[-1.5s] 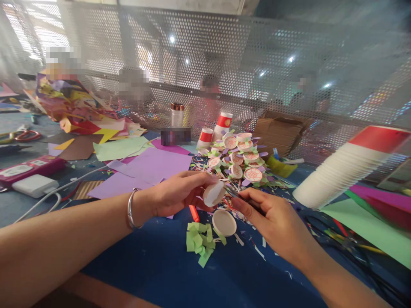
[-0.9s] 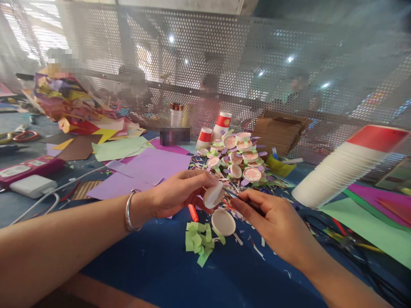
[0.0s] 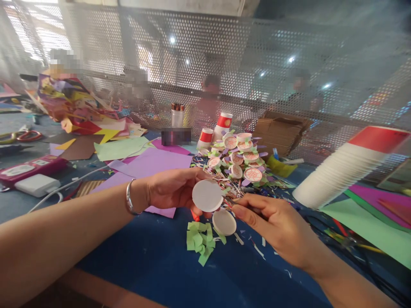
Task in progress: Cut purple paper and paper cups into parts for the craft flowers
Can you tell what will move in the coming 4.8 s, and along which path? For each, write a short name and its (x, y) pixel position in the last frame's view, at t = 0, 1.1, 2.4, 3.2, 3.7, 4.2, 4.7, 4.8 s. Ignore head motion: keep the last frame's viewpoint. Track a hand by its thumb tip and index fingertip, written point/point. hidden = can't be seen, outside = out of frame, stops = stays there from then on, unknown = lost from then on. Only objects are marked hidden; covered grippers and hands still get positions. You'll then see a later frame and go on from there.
small metal thread snips: (239, 204) (248, 199) (236, 211) (238, 201) (235, 207) (249, 195) (242, 194) (242, 194)
white paper cup base: (207, 196) (222, 201) (203, 196) (209, 197) (198, 169) (209, 197) (222, 208) (222, 209)
white paper cup base: (224, 222) (224, 222) (224, 222) (224, 222) (224, 222) (231, 206) (230, 210) (229, 210)
left hand: (210, 180)/(219, 196) (220, 184)/(234, 198) (208, 187)/(214, 181) (216, 190)/(216, 177) (197, 164)/(200, 159) (212, 180)/(217, 181) (240, 232)/(232, 173) (240, 231)/(232, 171)
right hand: (231, 208)/(236, 224) (239, 202)/(243, 214) (228, 213)/(233, 220) (226, 204)/(232, 214) (229, 211)/(232, 216) (237, 194)/(239, 198) (233, 197)/(234, 199) (233, 197)/(234, 199)

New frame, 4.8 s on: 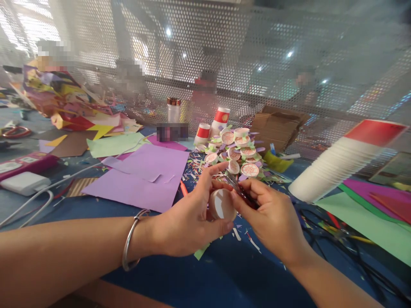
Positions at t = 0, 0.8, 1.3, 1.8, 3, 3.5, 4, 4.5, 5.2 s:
small metal thread snips: (238, 189) (241, 191) (241, 190) (237, 185) (231, 193) (231, 194) (231, 194) (229, 195) (231, 198)
white paper cup base: (218, 204) (218, 200) (220, 205) (215, 192) (213, 184) (212, 186) (211, 188) (211, 188) (212, 181)
white paper cup base: (225, 205) (220, 202) (221, 206) (218, 194) (215, 185) (215, 186) (214, 189) (213, 189) (215, 182)
left hand: (236, 226)/(228, 166) (223, 224)/(226, 164) (218, 198)/(237, 198) (220, 214)/(232, 186) (213, 197)/(230, 167) (212, 202)/(231, 168) (214, 205)/(230, 172) (214, 206)/(229, 173) (219, 201)/(221, 172)
right hand: (229, 192)/(231, 194) (232, 195)/(228, 196) (233, 199)/(229, 197) (236, 195)/(230, 192) (226, 198)/(232, 213) (228, 198)/(242, 218) (227, 198)/(245, 218) (228, 198)/(244, 218) (226, 201)/(238, 218)

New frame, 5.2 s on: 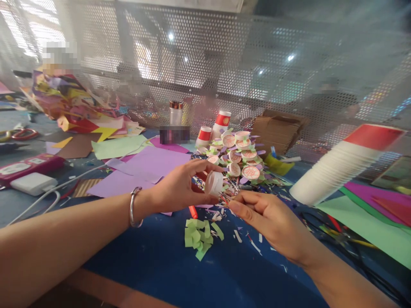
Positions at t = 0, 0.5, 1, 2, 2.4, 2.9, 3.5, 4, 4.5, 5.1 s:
small metal thread snips: (232, 199) (232, 200) (241, 193) (241, 196) (238, 196) (241, 196) (237, 196) (239, 205) (242, 207) (236, 201)
white paper cup base: (213, 183) (213, 185) (213, 183) (217, 210) (213, 215) (218, 219) (216, 197) (216, 198) (213, 200) (215, 204)
white paper cup base: (216, 184) (216, 186) (215, 184) (218, 213) (214, 217) (218, 221) (217, 199) (217, 199) (215, 200) (216, 206)
left hand: (220, 202)/(222, 174) (220, 203)/(224, 176) (222, 195)/(223, 181) (229, 206)/(218, 218) (231, 212)/(220, 224) (235, 223)/(227, 225) (228, 201)/(227, 204) (230, 208)/(228, 212) (226, 208)/(208, 213) (227, 211)/(221, 215)
right hand: (228, 202)/(239, 220) (227, 204)/(231, 221) (231, 200)/(241, 210) (225, 205)/(231, 207) (226, 211)/(234, 214) (227, 212)/(236, 216) (231, 204)/(230, 205) (229, 207)/(242, 218) (231, 209)/(246, 223) (232, 204)/(248, 221)

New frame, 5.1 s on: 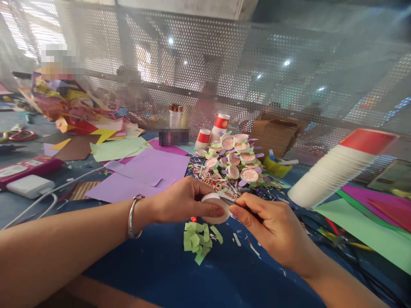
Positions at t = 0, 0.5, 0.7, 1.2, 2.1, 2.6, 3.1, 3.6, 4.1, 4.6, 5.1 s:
small metal thread snips: (235, 204) (234, 200) (234, 200) (239, 195) (243, 192) (241, 195) (240, 210) (237, 196) (232, 201) stops
white paper cup base: (215, 208) (214, 203) (211, 197) (219, 197) (222, 199) (221, 206) (219, 229) (218, 204) (215, 188) stops
white paper cup base: (215, 210) (214, 204) (212, 198) (221, 197) (224, 199) (222, 208) (220, 230) (219, 205) (219, 189) stops
left hand: (226, 214)/(220, 218) (225, 209)/(223, 207) (226, 203)/(219, 196) (226, 201)/(219, 189) (226, 207)/(228, 189) (223, 190)/(221, 193) (225, 225)/(220, 217) (222, 223)/(230, 194) (215, 204)/(222, 178) stops
right hand: (231, 207)/(247, 225) (232, 196)/(239, 213) (232, 196)/(235, 209) (228, 203)/(229, 202) (234, 197)/(232, 202) (229, 206)/(230, 205) (224, 220)/(224, 217) (242, 195)/(234, 199) (230, 205)/(234, 219) (228, 206)/(240, 223) (228, 205)/(241, 223)

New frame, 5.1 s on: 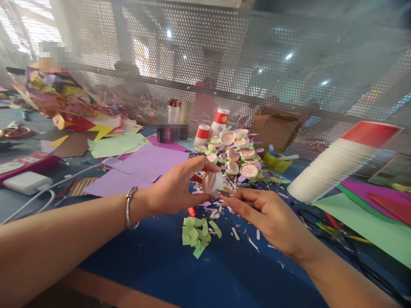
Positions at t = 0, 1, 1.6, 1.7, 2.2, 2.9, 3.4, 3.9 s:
small metal thread snips: (228, 198) (228, 196) (225, 195) (228, 197) (230, 192) (228, 194) (240, 191) (236, 198)
white paper cup base: (212, 182) (213, 181) (205, 183) (206, 181) (212, 186) (207, 191) (208, 185) (211, 199)
white paper cup base: (215, 183) (215, 182) (209, 183) (210, 181) (215, 187) (209, 191) (210, 186) (212, 201)
left hand: (212, 197)/(221, 175) (212, 189)/(224, 181) (206, 193)/(213, 175) (208, 193)/(214, 173) (209, 200)/(219, 178) (204, 199)/(219, 188) (216, 194)/(216, 190) (230, 210)/(218, 216)
right hand: (226, 199)/(239, 217) (225, 202)/(240, 220) (221, 199)/(236, 216) (224, 196)/(237, 216) (229, 195)/(240, 216) (225, 201)/(239, 220) (228, 196)/(238, 206) (222, 203)/(228, 208)

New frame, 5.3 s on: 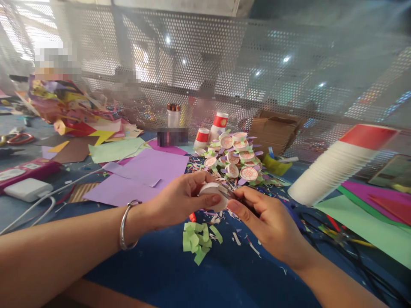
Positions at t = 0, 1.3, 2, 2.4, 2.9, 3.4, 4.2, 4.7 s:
small metal thread snips: (234, 197) (239, 209) (237, 199) (235, 199) (235, 198) (238, 194) (234, 203) (231, 194)
white paper cup base: (214, 196) (216, 202) (215, 207) (212, 204) (219, 209) (213, 190) (210, 183) (220, 203)
white paper cup base: (215, 198) (218, 203) (216, 209) (213, 204) (220, 211) (215, 191) (213, 184) (222, 204)
left hand: (224, 199)/(219, 196) (227, 211)/(224, 215) (225, 212)/(221, 211) (223, 198)/(222, 202) (225, 193)/(229, 208) (220, 207)/(220, 180) (217, 201)/(216, 177) (234, 218)/(225, 200)
right hand: (227, 205)/(231, 211) (228, 212)/(241, 222) (235, 198)/(239, 210) (230, 195)/(232, 210) (228, 204)/(229, 210) (231, 200)/(235, 207) (224, 206)/(238, 221) (226, 196)/(229, 206)

